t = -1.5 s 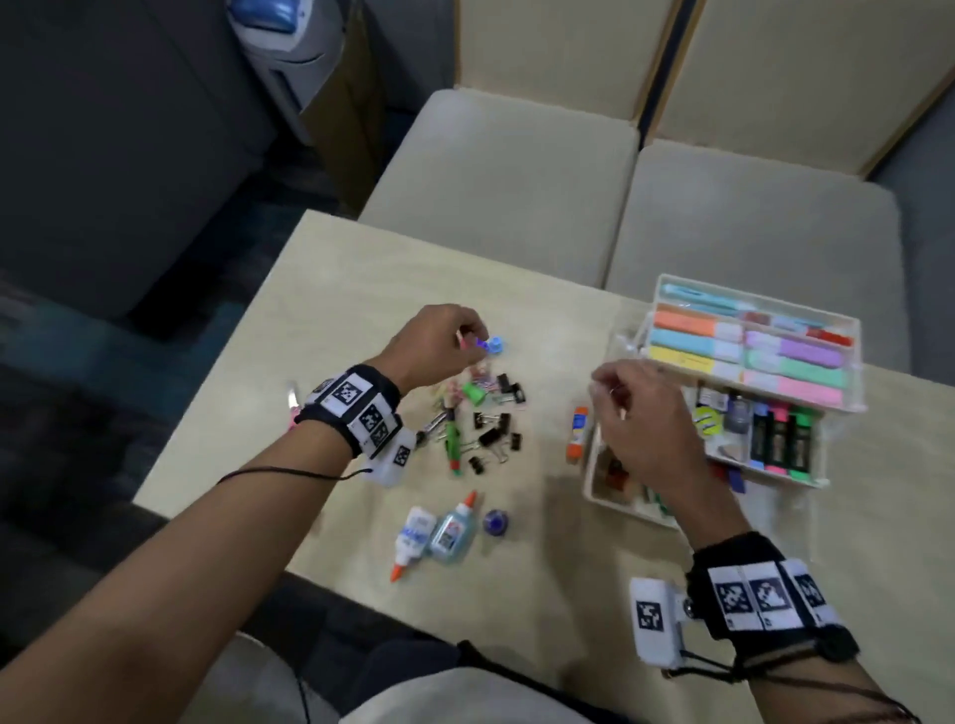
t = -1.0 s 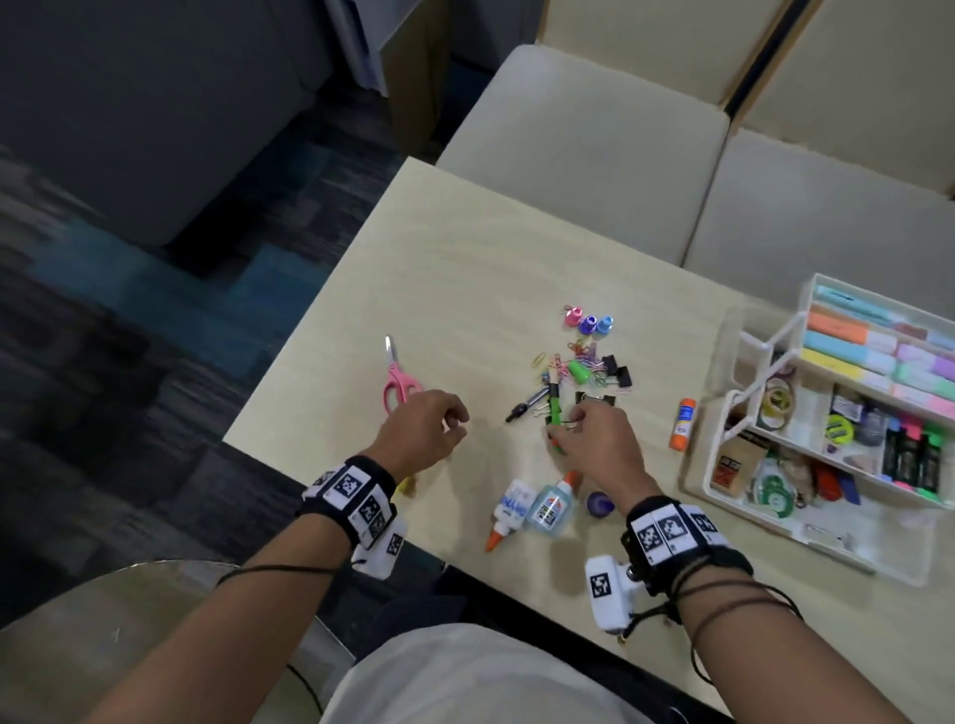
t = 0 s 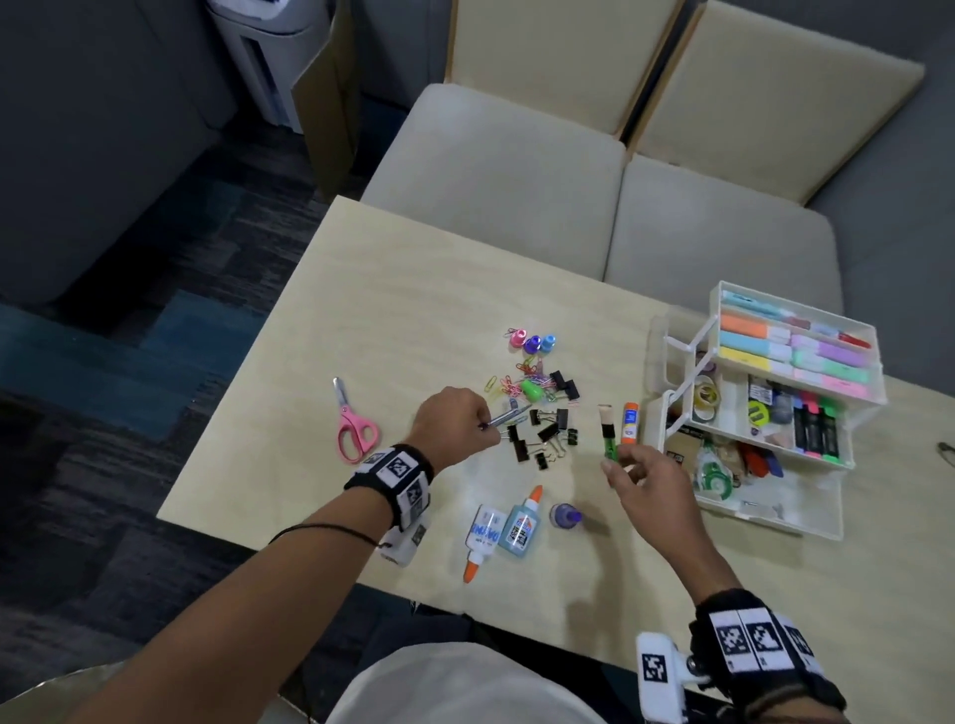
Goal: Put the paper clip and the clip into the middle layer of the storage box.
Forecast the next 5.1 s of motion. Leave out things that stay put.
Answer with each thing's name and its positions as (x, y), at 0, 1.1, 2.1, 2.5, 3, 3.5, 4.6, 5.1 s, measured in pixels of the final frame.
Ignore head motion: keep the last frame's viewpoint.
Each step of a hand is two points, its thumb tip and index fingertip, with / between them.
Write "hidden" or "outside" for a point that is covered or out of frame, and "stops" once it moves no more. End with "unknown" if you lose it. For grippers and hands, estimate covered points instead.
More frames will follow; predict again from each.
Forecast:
green pencil with clear cap: (607, 433) (889, 310) (827, 320) stops
silver and black drawing compass: (506, 415) (771, 315) (753, 307) stops
orange glue stick: (630, 424) (630, 424) (630, 424) (630, 424) (630, 424) (630, 424) (616, 424) (696, 468)
clear blue glue bottle: (521, 525) (521, 525) (521, 525) (521, 525) (520, 529) (531, 541) stops
left hand: (490, 431)/(481, 432) (771, 299)/(763, 307) (611, 418)/(612, 412) (483, 551)/(474, 503) (476, 550)/(489, 497) (469, 547)/(480, 504) (467, 556)/(470, 512) (525, 525)/(521, 479)
right hand: (607, 461)/(612, 458) (912, 318)/(898, 309) (737, 439)/(731, 433) (585, 534)/(578, 534) (510, 551)/(508, 513) (534, 557)/(525, 527) (625, 442)/(614, 441) (721, 488)/(704, 475)

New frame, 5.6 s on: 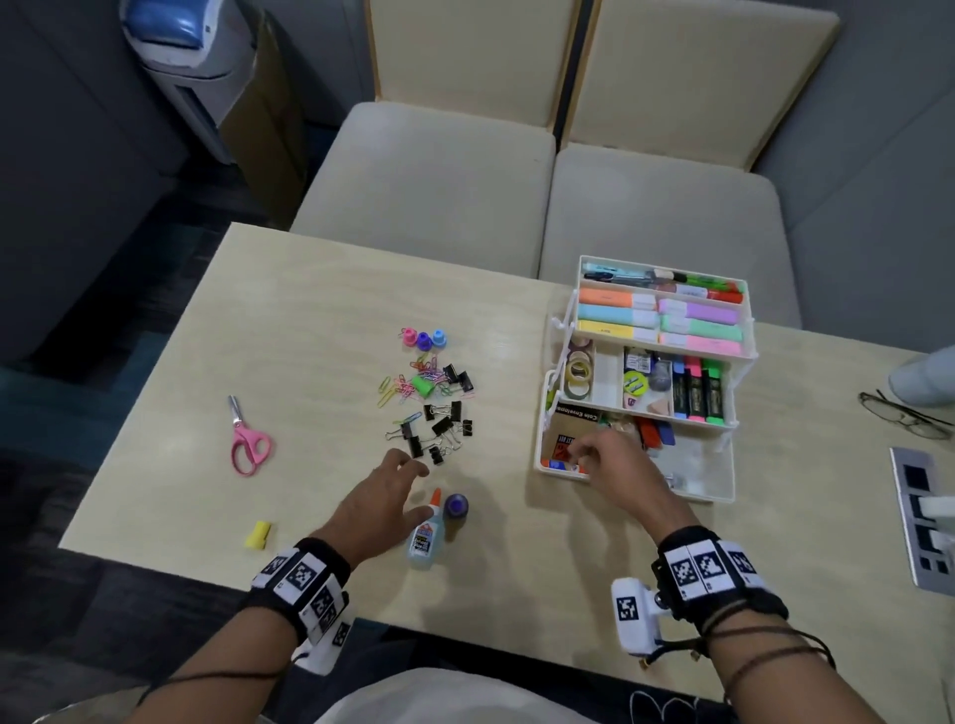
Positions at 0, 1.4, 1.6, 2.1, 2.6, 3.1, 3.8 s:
orange glue stick: (564, 464) (541, 462) (541, 462) hidden hidden hidden hidden
black binder clips: (439, 430) (434, 432) (453, 453) (453, 458) (483, 460) stops
left hand: (432, 510)/(425, 473) (374, 445)/(395, 417) (377, 443)/(388, 420) (422, 461)/(417, 460) (420, 475)/(416, 461) (416, 477)/(416, 463) (439, 392)/(437, 357)
right hand: (583, 456)/(568, 454) (422, 461)/(412, 454) (455, 469)/(449, 474) (442, 435)/(423, 417) (477, 394)/(459, 376) (460, 388)/(447, 377) (456, 390)/(451, 367)

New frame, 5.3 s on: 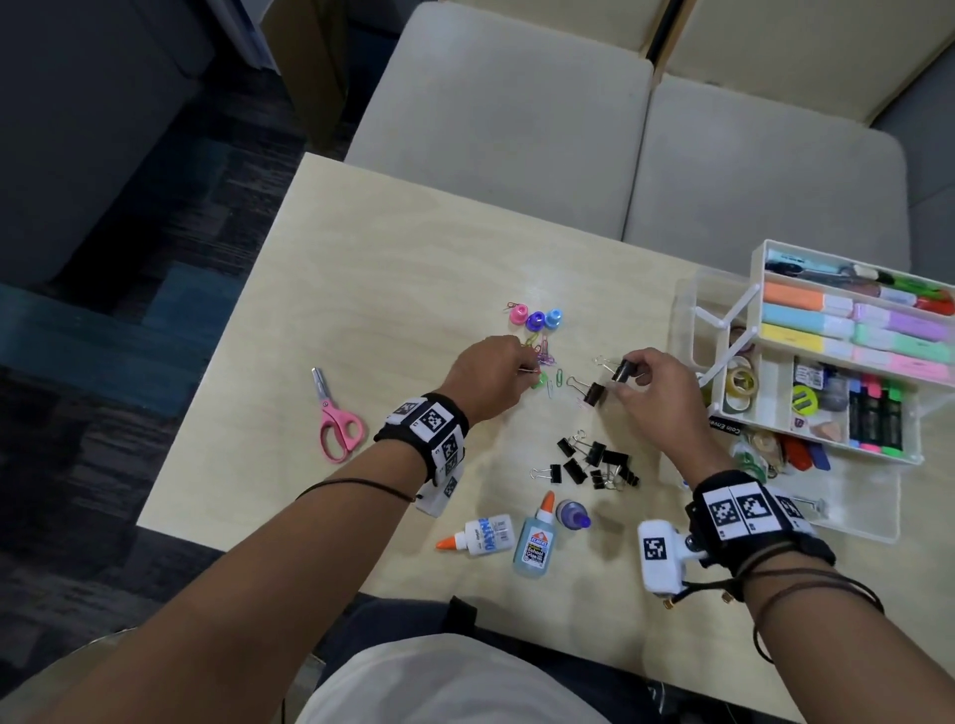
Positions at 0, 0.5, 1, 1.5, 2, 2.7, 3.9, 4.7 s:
small green paint pot: (540, 379) (540, 379) (543, 374) (472, 464) (471, 492) stops
bunch of colored paper clips: (542, 354) (542, 354) (542, 354) (542, 354) (542, 354) (521, 370) (553, 355) (779, 403)
pair of large black binder clips: (609, 381) (595, 383) (610, 387) (616, 420) hidden hidden hidden hidden
left hand: (534, 371)/(532, 373) (509, 377)/(511, 351) (542, 387)/(540, 358) (468, 476)/(468, 463) (460, 497)/(469, 487) (514, 412)/(505, 353) (531, 365)/(529, 365) (787, 414)/(781, 417)
right hand: (613, 385)/(623, 362) (587, 398)/(593, 376) (608, 393)/(614, 373) (626, 429)/(622, 419) (601, 405)/(596, 413) (544, 383)/(527, 351) (572, 360)/(568, 347) (807, 408)/(804, 390)

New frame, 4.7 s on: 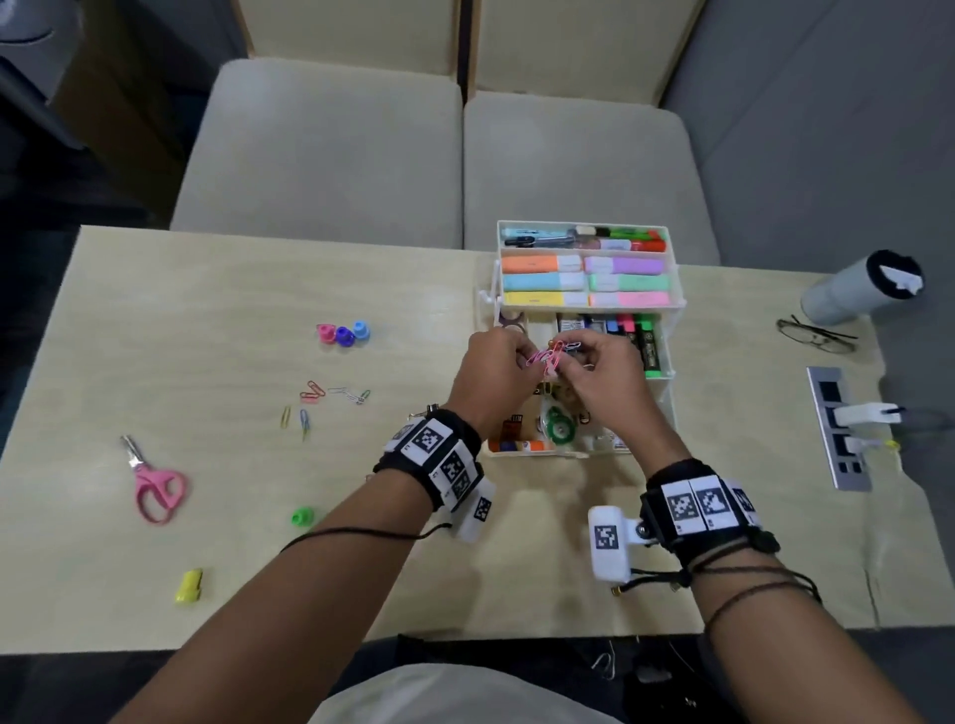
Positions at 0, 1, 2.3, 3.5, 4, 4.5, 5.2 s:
few loose colored paper clips: (316, 399) (316, 399) (316, 399) (289, 400) (328, 383) (326, 397) (335, 370)
left hand: (542, 364)/(537, 368) (517, 349)/(527, 343) (290, 456)/(262, 410) (274, 414)/(274, 418) (306, 399)/(305, 377) (295, 419)/(305, 397) (312, 374)/(305, 383)
right hand: (560, 355)/(554, 340) (539, 397)/(543, 371) (373, 420)/(366, 387) (322, 379)/(309, 377) (329, 357)/(318, 377) (323, 400)/(323, 390) (340, 368)/(345, 368)

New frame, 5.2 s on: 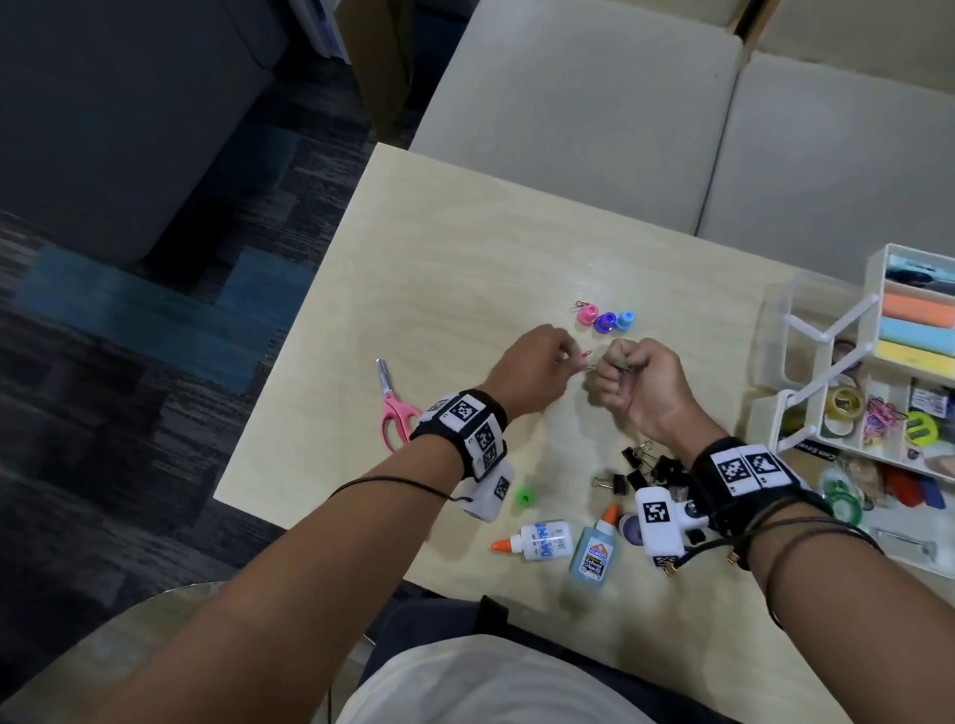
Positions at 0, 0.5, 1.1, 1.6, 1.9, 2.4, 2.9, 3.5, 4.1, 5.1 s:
left hand: (580, 358)/(571, 366) (631, 377)/(618, 372) (561, 361)/(559, 356) (551, 326)/(547, 320) (562, 295)/(582, 273) (575, 313)/(589, 294) (554, 313)/(561, 312) (591, 358)/(599, 345) (863, 445)/(873, 440) (886, 445)/(880, 447)
right hand: (625, 364)/(628, 366) (616, 336)/(607, 348) (594, 371)/(592, 361) (591, 375)/(603, 385) (596, 378)/(615, 392) (654, 354)/(634, 361) (614, 386)/(616, 393) (651, 394)/(662, 402) (891, 439)/(908, 457) (936, 432)/(919, 401)

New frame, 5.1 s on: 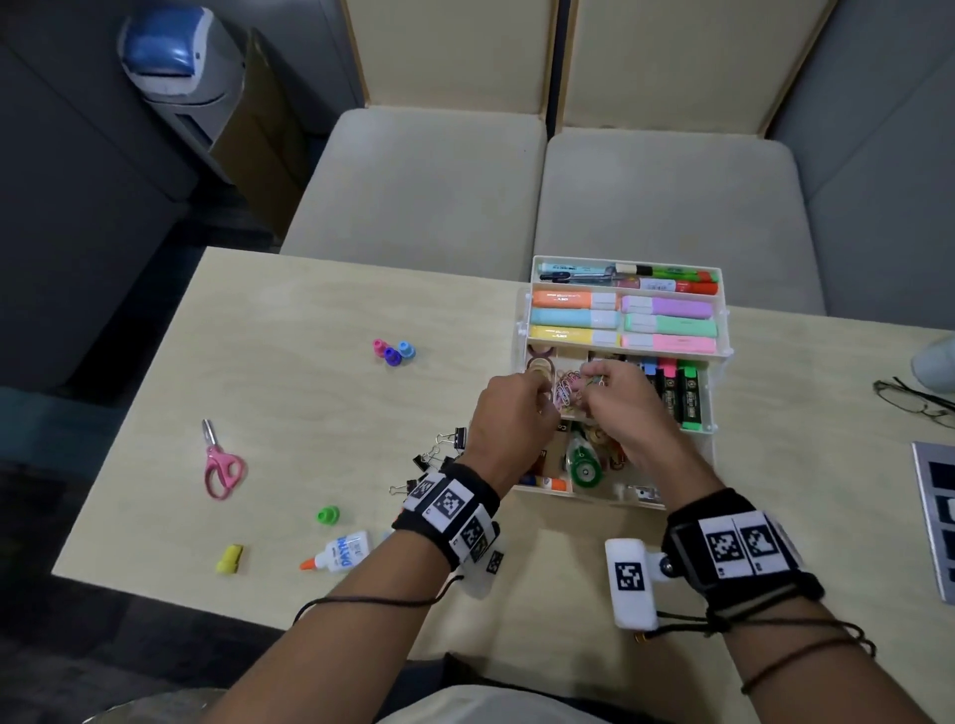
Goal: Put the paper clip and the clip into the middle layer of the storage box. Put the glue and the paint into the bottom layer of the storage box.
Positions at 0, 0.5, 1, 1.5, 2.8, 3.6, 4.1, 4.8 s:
white glue bottle: (342, 554) (342, 554) (342, 554) (342, 554) (352, 549) (383, 463) (554, 489) (552, 496)
clear blue glue bottle: (397, 558) (397, 558) (397, 558) (397, 558) (382, 555) (513, 476) (690, 471) hidden
left hand: (545, 404)/(547, 407) (502, 421)/(514, 413) (421, 454)/(424, 447) (321, 492)/(331, 491) (334, 574)/(332, 539) (397, 469)/(378, 470) (570, 505)/(549, 496) (553, 509)/(553, 503)
right hand: (585, 388)/(581, 367) (587, 400)/(578, 370) (574, 399)/(561, 382) (443, 502)/(432, 496) (393, 537)/(384, 525) (526, 493)/(520, 512) (708, 486)/(713, 513) (678, 481)/(672, 474)

